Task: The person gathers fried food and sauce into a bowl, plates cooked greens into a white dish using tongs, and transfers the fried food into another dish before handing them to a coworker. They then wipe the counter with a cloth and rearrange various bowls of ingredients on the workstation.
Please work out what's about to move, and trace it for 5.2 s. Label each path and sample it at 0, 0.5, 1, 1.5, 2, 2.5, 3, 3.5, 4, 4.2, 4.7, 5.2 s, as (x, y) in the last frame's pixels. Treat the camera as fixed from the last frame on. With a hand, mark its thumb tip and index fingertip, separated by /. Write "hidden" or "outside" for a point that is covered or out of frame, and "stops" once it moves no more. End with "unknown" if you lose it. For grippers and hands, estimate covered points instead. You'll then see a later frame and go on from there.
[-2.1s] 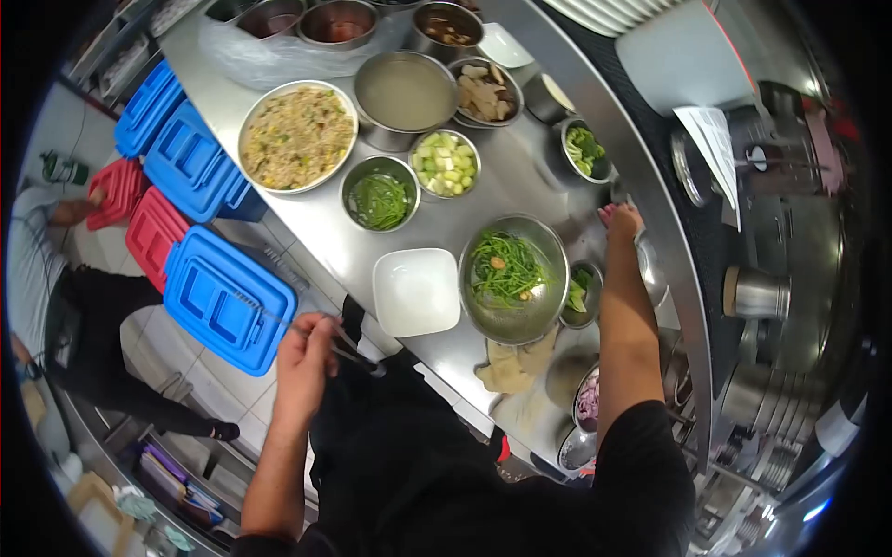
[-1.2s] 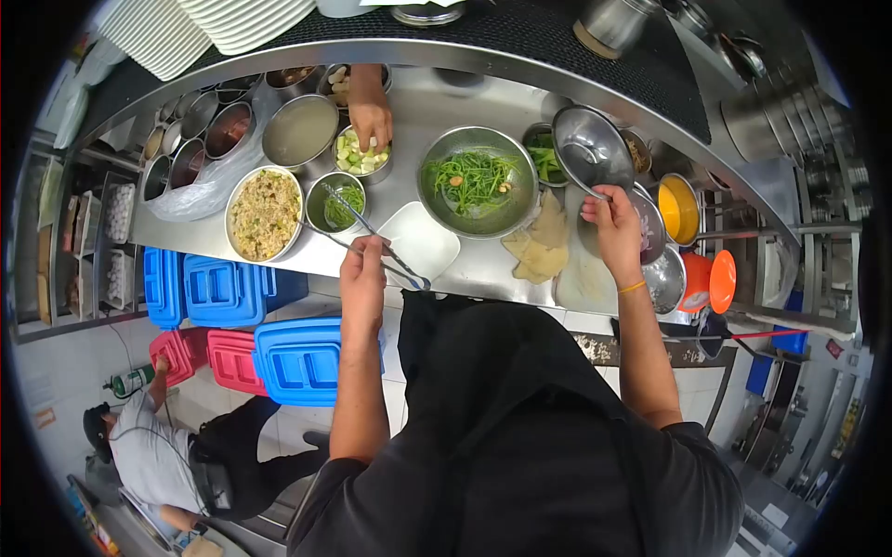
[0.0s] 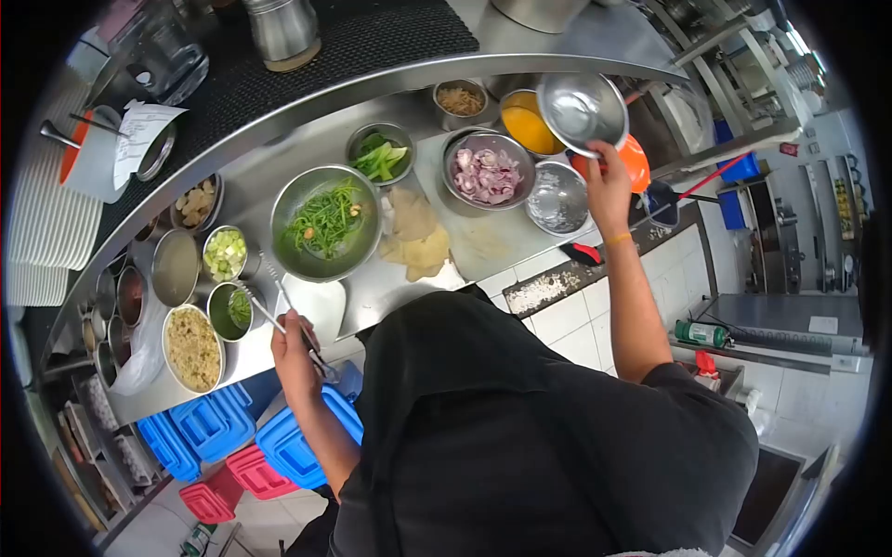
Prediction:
metal tongs: (286, 331) (298, 281) (347, 243) (306, 279) (323, 280) (335, 222) (326, 213) (321, 213) (332, 208) (334, 205) (325, 186) (314, 212)
small empty steel bowl: (581, 111) (553, 196) (545, 203) stops
white square dish for greens: (312, 306) (312, 306) (312, 306) (312, 306) (312, 306) (312, 306) (312, 306) (312, 306) (312, 304) (308, 325) (270, 283) (307, 220)
bunch of cooked greens: (325, 220) (325, 220) (325, 220) (325, 220) (325, 220) (325, 220) (309, 217) (305, 214) (309, 214) (311, 210) (299, 188) (287, 207)
left hand: (288, 310)/(301, 323) (304, 275)/(307, 283) (323, 244)/(339, 242) (303, 285)/(322, 268) (332, 291)/(352, 272) (298, 291)/(290, 295) (295, 266)/(278, 265) (289, 273)/(278, 274) (295, 331)/(294, 333) (295, 351)/(289, 345) (247, 308)/(250, 303) (282, 251)/(284, 242)
right hand: (589, 158)/(587, 148) (564, 237)/(576, 211) (365, 278)/(358, 267) (336, 282)/(338, 279) (353, 300)/(349, 287) (358, 222)/(353, 190) (340, 214)/(332, 195) (332, 215)/(331, 201) (348, 214)/(349, 202) (352, 211)/(351, 203) (351, 198)/(349, 187) (341, 225)/(342, 217)

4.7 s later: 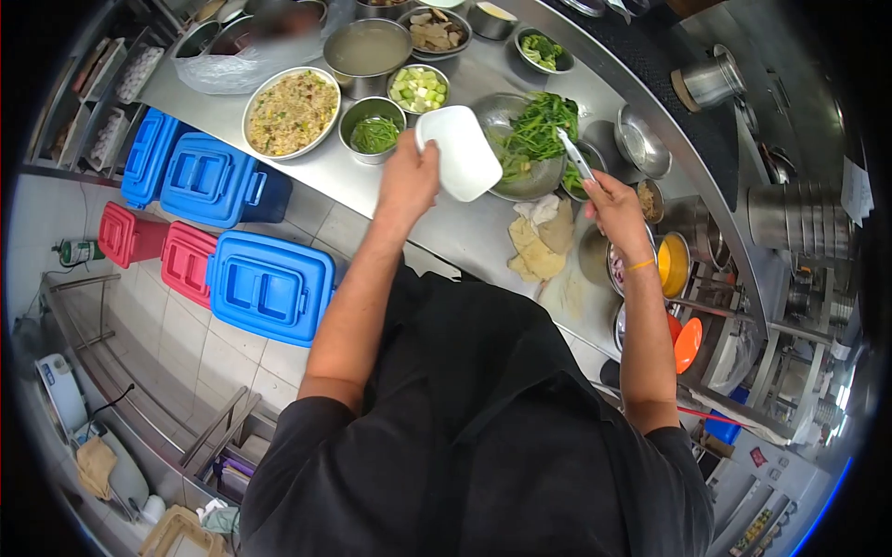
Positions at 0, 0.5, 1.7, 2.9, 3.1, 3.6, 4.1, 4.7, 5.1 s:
metal tongs: (576, 156) (564, 162) (534, 165) (507, 165) (505, 162) (501, 169) (533, 203) (529, 148) (534, 179)
white square dish for greens: (459, 153) (521, 152) (501, 165) (439, 192) (442, 192) (440, 193) (439, 196) stops
bunch of cooked greens: (539, 130) (529, 129) (502, 168) (436, 196) (438, 196) (437, 196) (436, 198) (439, 204) (439, 204)
left hand: (432, 144)/(426, 143) (493, 148)/(490, 143) (471, 190)/(469, 163) (420, 216)/(415, 193) (423, 216)/(417, 193) (422, 216)/(417, 197) (418, 220)/(408, 204) (477, 107)/(469, 98) (483, 104)/(472, 88)
right hand: (586, 184)/(583, 175) (575, 192)/(570, 186) (551, 198)/(558, 190) (518, 187)/(528, 185) (519, 186)/(528, 187) (522, 203)/(520, 201) (544, 220)/(558, 207) (545, 170)/(555, 165) (553, 200)/(559, 199)

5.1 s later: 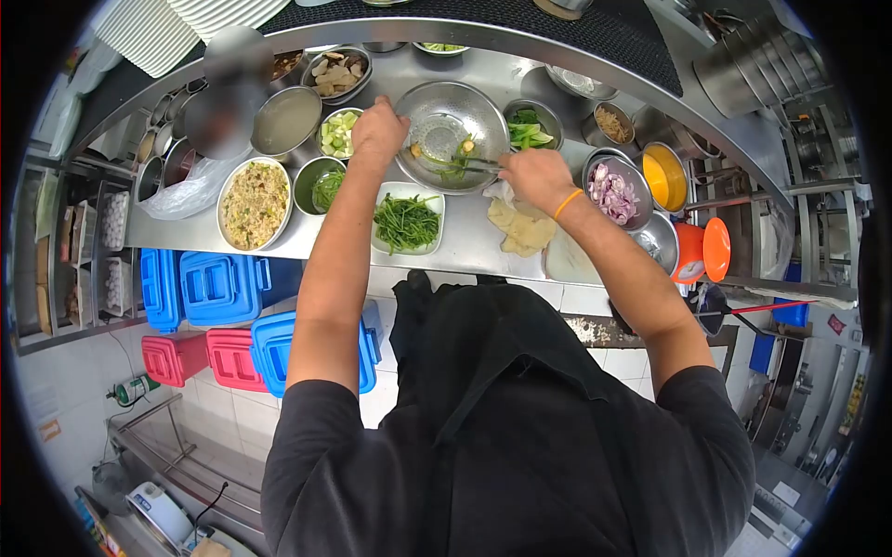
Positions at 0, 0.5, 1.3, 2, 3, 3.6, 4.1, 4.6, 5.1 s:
metal tongs: (477, 164) (435, 180) (434, 221) (435, 214) (537, 161) (461, 152) stops
perforated steel colander: (450, 135) (406, 151) (384, 181) (397, 180) (450, 139) stops
left hand: (400, 119)/(384, 111) (344, 157)/(334, 155) (332, 226)/(326, 223) (340, 223)/(336, 219) (376, 188)/(370, 197) (367, 328)/(362, 337) (382, 368)/(366, 374) (411, 377)/(423, 368) (409, 375)/(419, 366)
right hand: (503, 175)/(510, 171) (471, 191)/(474, 182) (467, 233)/(465, 218) (472, 231)/(474, 222) (544, 181)/(560, 175) (485, 176)/(485, 152) (437, 307)/(438, 309) (417, 294)/(407, 292) (420, 288)/(416, 288)

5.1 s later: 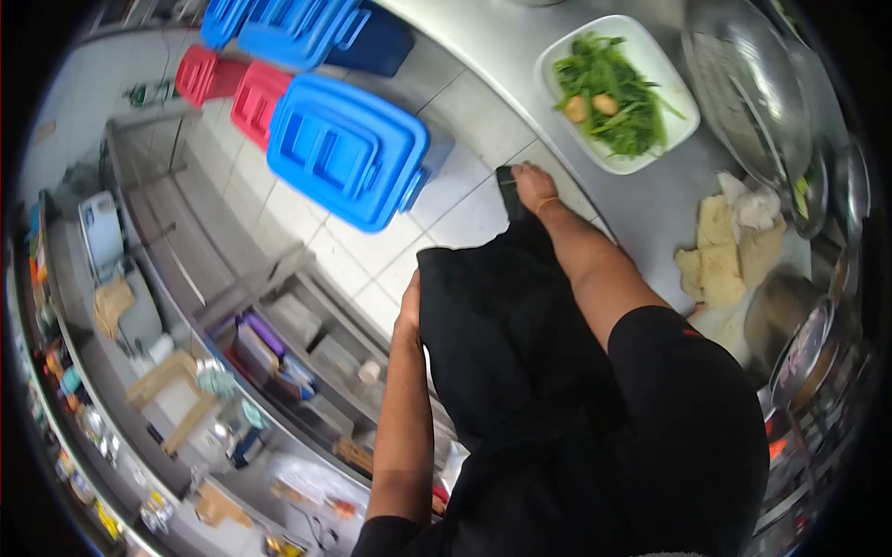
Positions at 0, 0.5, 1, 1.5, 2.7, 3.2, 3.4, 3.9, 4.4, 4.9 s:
metal tongs: (760, 118) (760, 118) (760, 118) (760, 118) hidden hidden (854, 191) hidden (820, 155) (731, 120)
white square dish for greens: (617, 93) (617, 93) (617, 93) (625, 94) (625, 89) (624, 90) (623, 87) (626, 83) (597, 64) (341, 36)
bunch of cooked greens: (609, 95) (609, 95) (609, 95) (615, 96) (616, 93) (616, 94) (615, 90) (617, 88) (586, 70) (345, 44)
perforated steel colander: (748, 86) (748, 86) (748, 86) (748, 86) hidden hidden (854, 191) hidden hidden (755, 97)
large steel mixing bowl: (743, 91) (743, 91) (743, 91) (743, 91) hidden (857, 206) (850, 191) hidden hidden (749, 102)
shiny steel mixing bowl: (855, 204) (855, 204) (855, 204) (855, 204) (855, 204) (855, 204) (855, 204) hidden hidden (739, 101)
single green stem: (507, 181) (560, 282) hidden hidden hidden hidden hidden hidden hidden hidden
left hand: (424, 265)/(443, 262) (468, 191)/(455, 173) (530, 79)/(527, 65) (549, 73)/(554, 91) (550, 73)/(560, 88) (550, 77)/(565, 87) (551, 81)/(565, 89) (556, 84)/(563, 98) (507, 60)/(517, 82) (280, 73)/(307, 71)
right hand: (520, 175)/(515, 171) (577, 280)/(585, 276) (784, 214)/(803, 195) (860, 256)/(853, 243) (861, 235)/(859, 235) unknown

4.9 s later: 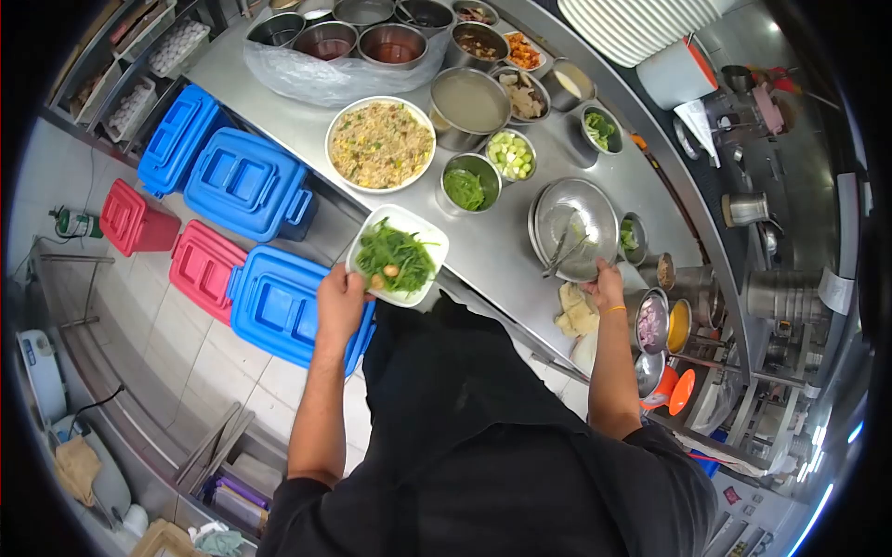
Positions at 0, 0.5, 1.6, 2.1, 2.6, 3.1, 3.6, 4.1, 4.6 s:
white square dish for greens: (397, 255) (351, 254) (354, 266) (356, 360) (385, 516) outside outside outside outside
bunch of cooked greens: (394, 258) (351, 255) (353, 267) (358, 362) (387, 517) outside outside outside outside
white dish for orange fried food: (523, 52) (523, 52) (519, 37) (533, 31) (430, 218) outside outside outside outside
left hand: (356, 272)/(366, 271) (317, 294)/(328, 286) (337, 319)/(341, 306) (351, 398)/(357, 385) (392, 519)/(393, 509) outside outside outside (430, 556)/(428, 553)
right hand: (599, 256)/(596, 257) (548, 88)/(548, 93) (527, 48)/(527, 44) (548, 49)/(544, 49) (483, 216)/(472, 207) (317, 548)/(313, 541) outside outside outside

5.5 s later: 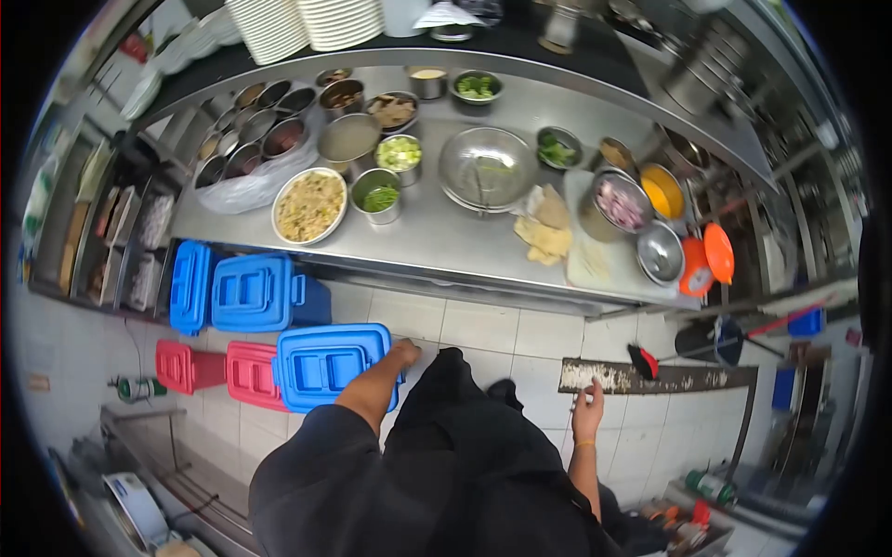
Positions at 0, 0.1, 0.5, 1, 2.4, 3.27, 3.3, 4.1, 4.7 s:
steel bowl of beige slices: (392, 110) (392, 110) (392, 110) (392, 110) (386, 81) (381, 77) stops
left hand: (418, 354)/(412, 356) (402, 349)/(398, 355) (377, 343)/(374, 350) (332, 252)/(337, 261) (335, 245)/(337, 252) stops
right hand: (581, 395)/(592, 381) (584, 350)/(593, 333) (549, 211)/(552, 218) (447, 111)/(453, 112) (393, 82)/(391, 81) (425, 80)/(434, 78) (426, 81)/(434, 79) (381, 90)/(387, 87) (398, 88)/(398, 75)

